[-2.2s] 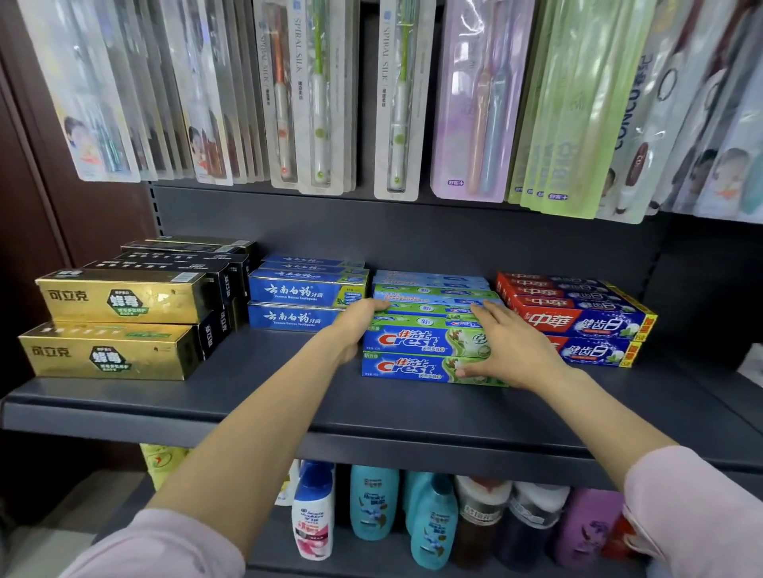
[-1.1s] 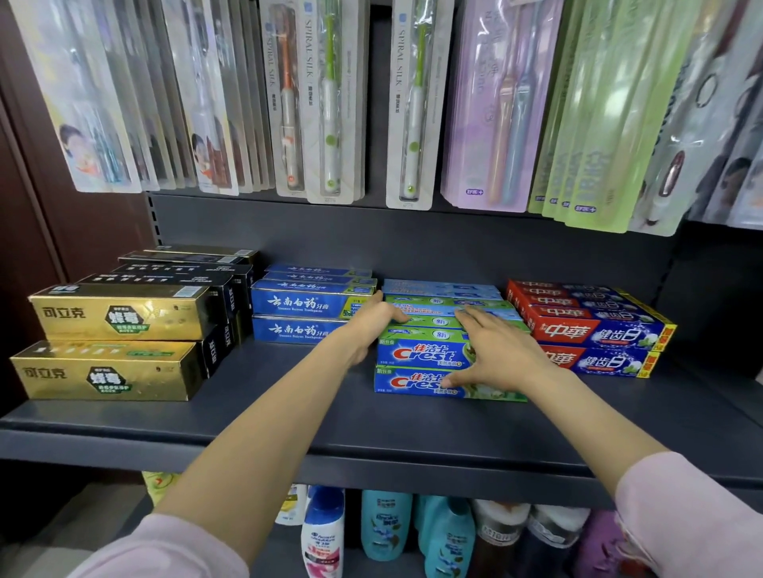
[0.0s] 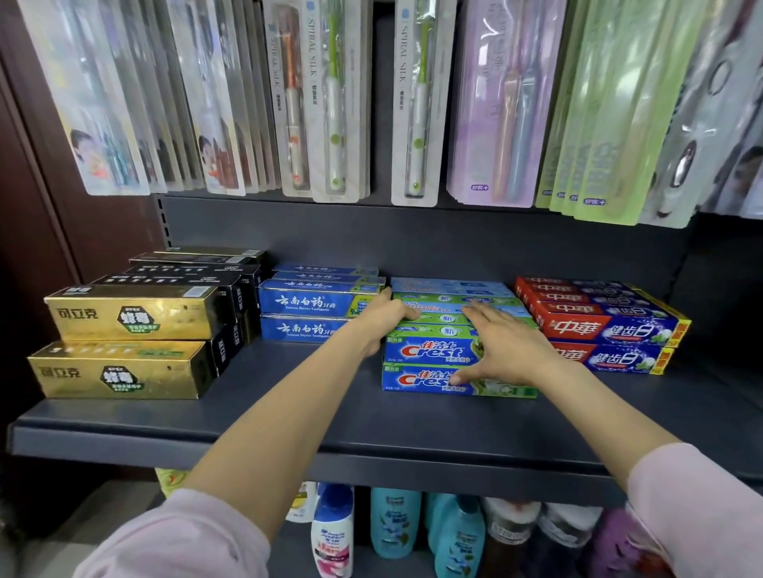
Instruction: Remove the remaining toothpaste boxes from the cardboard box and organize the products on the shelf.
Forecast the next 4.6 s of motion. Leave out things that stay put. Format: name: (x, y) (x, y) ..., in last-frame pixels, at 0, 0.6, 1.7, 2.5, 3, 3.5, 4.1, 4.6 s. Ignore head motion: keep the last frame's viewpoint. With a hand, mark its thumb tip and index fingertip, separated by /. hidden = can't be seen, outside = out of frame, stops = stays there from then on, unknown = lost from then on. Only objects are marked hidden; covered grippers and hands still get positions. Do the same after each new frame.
left hand: (421, 314)/(391, 290) (399, 282)/(397, 265) (373, 269)/(383, 262) (394, 317)/(408, 329) (322, 307)/(305, 284) (318, 312)/(305, 277) (296, 301)/(285, 289) (295, 322)/(264, 306)
right hand: (444, 380)/(458, 298) (448, 312)/(460, 288) (419, 278)/(427, 266) (446, 315)/(449, 297) (376, 310)/(395, 278) (336, 314)/(366, 294) (322, 320)/(339, 272) (345, 313)/(349, 278)

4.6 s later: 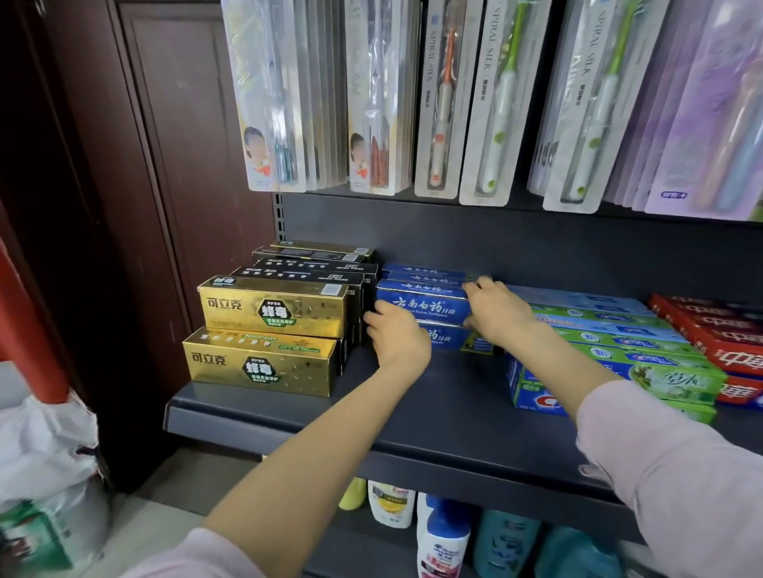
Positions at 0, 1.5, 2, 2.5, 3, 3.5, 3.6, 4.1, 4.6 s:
stack of blue toothpaste boxes: (434, 309) (437, 311) (443, 312) stops
left hand: (412, 326)/(380, 307) (414, 310)/(402, 298) (422, 268)/(409, 264) (432, 276)/(408, 270) (431, 268)/(403, 275) (428, 258)/(400, 271) (427, 262)/(400, 274) (448, 278)/(427, 273) (440, 280)/(418, 267)
right hand: (463, 321)/(466, 284) (455, 309)/(466, 280) (453, 301)/(466, 287) (443, 313)/(475, 275) (443, 292)/(470, 272) (443, 293)/(469, 274) (442, 294)/(469, 275) (441, 310)/(471, 276) (437, 312)/(465, 272)

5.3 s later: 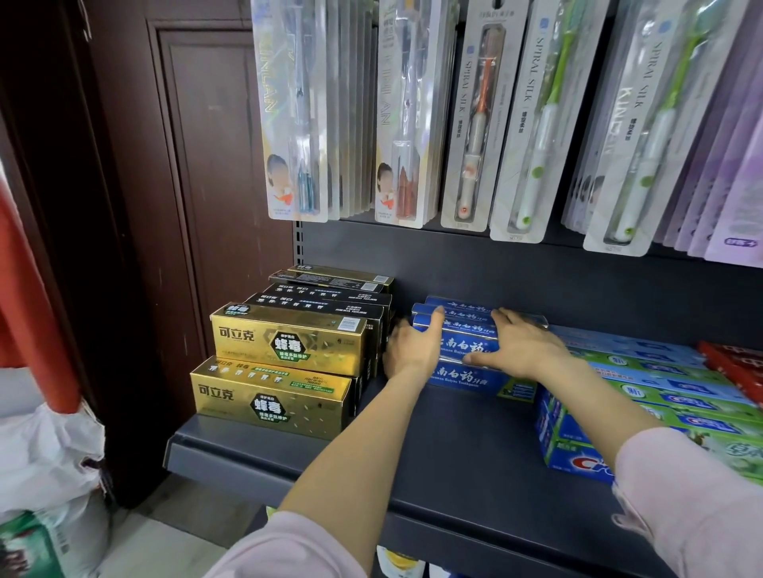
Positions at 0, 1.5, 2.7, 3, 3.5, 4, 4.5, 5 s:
left hand: (442, 300)/(419, 327) (447, 300)/(426, 305) (483, 306)/(470, 293) (518, 338)/(497, 310) (518, 352)/(511, 316) (533, 327)/(523, 311) (532, 331)/(528, 320) (531, 331)/(526, 314)
right hand: (460, 355)/(492, 305) (483, 357)/(509, 310) (486, 360)/(510, 306) (532, 360)/(560, 323) (560, 351)/(559, 333) (565, 339)/(572, 327) (571, 354)/(578, 335) (572, 351)/(580, 333)

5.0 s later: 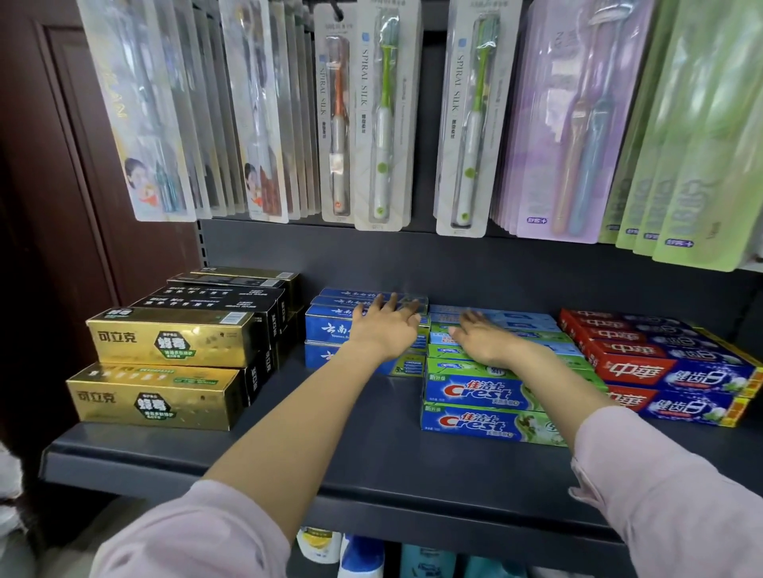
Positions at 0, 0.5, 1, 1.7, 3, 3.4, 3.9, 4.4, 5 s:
stack of gold and black toothpaste boxes: (187, 348) (187, 348) (187, 348) (187, 348) (197, 346) (214, 344) (218, 344) (235, 348) (213, 345)
left hand: (414, 312)/(414, 298) (412, 313)/(416, 297) (411, 314)/(415, 298) (452, 324)/(450, 318) (150, 299)/(115, 300) (170, 307)/(183, 299) (165, 277)/(183, 295) (181, 285)/(195, 277) (139, 299)/(174, 318)
right hand: (449, 327)/(462, 311) (443, 326)/(461, 309) (444, 325)/(464, 309) (482, 329)/(492, 316) (169, 332)/(248, 279) (173, 340)/(232, 292) (160, 313)/(240, 289) (213, 290)/(241, 285) (96, 334)/(139, 287)

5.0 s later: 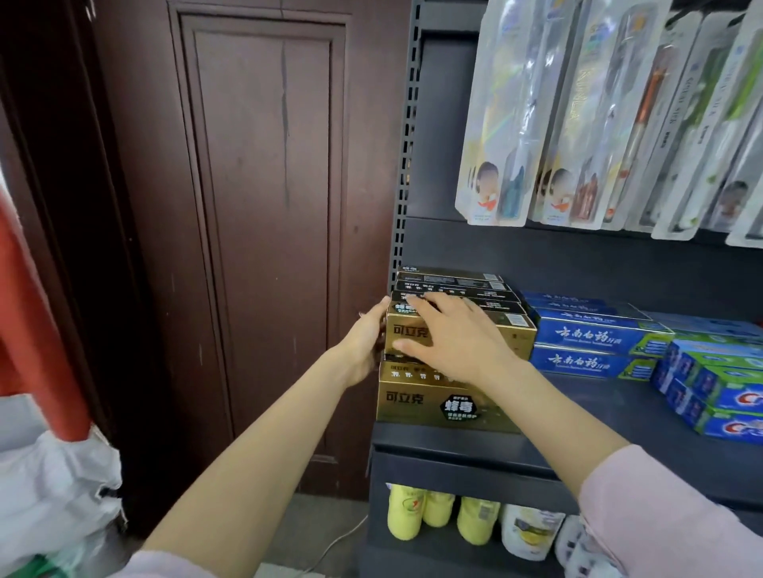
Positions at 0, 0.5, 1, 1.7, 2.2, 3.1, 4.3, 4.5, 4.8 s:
stack of gold and black toothpaste boxes: (458, 346) (459, 345) (456, 346) (463, 347) (470, 348) (481, 349) (476, 351) (474, 353) (470, 350)
left hand: (391, 299)/(414, 318) (379, 319)/(392, 304) (375, 329)/(376, 309) (390, 305)/(395, 289) (401, 303)/(403, 288) (403, 306)/(409, 293) (400, 310)/(400, 323) (415, 280)/(411, 287) (442, 299)/(409, 305)
right hand: (395, 335)/(407, 287) (368, 350)/(410, 291) (377, 346)/(404, 294) (382, 314)/(404, 281) (397, 316)/(407, 281) (410, 315)/(420, 278) (432, 323)/(428, 289) (471, 311)/(485, 290) (498, 319)/(528, 309)

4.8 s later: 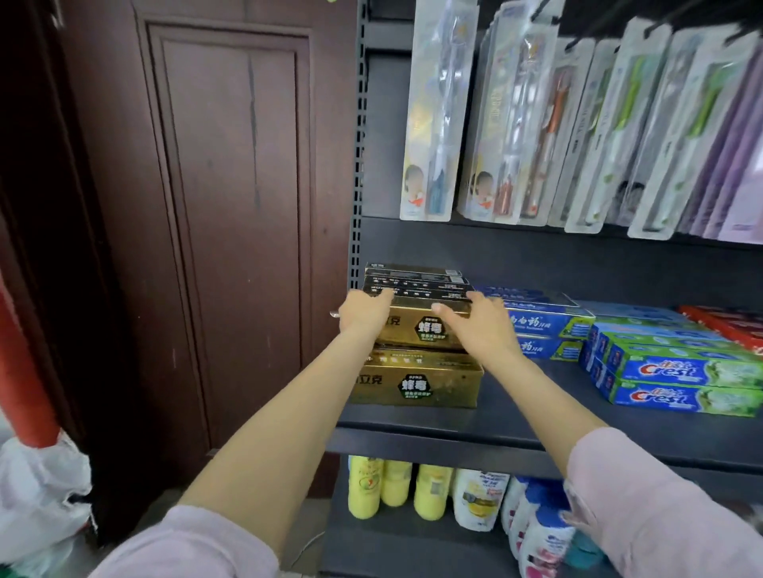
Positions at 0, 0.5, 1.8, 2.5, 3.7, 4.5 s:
left hand: (388, 288)/(361, 295) (386, 286)/(367, 295) (390, 278)/(376, 283) (347, 306)/(368, 322) (364, 296)/(363, 315) (395, 371)/(364, 305)
right hand: (434, 303)/(465, 295) (441, 316)/(468, 290) (413, 281)/(430, 282) (396, 340)/(419, 289) (396, 369)/(424, 288) (416, 372)/(469, 295)

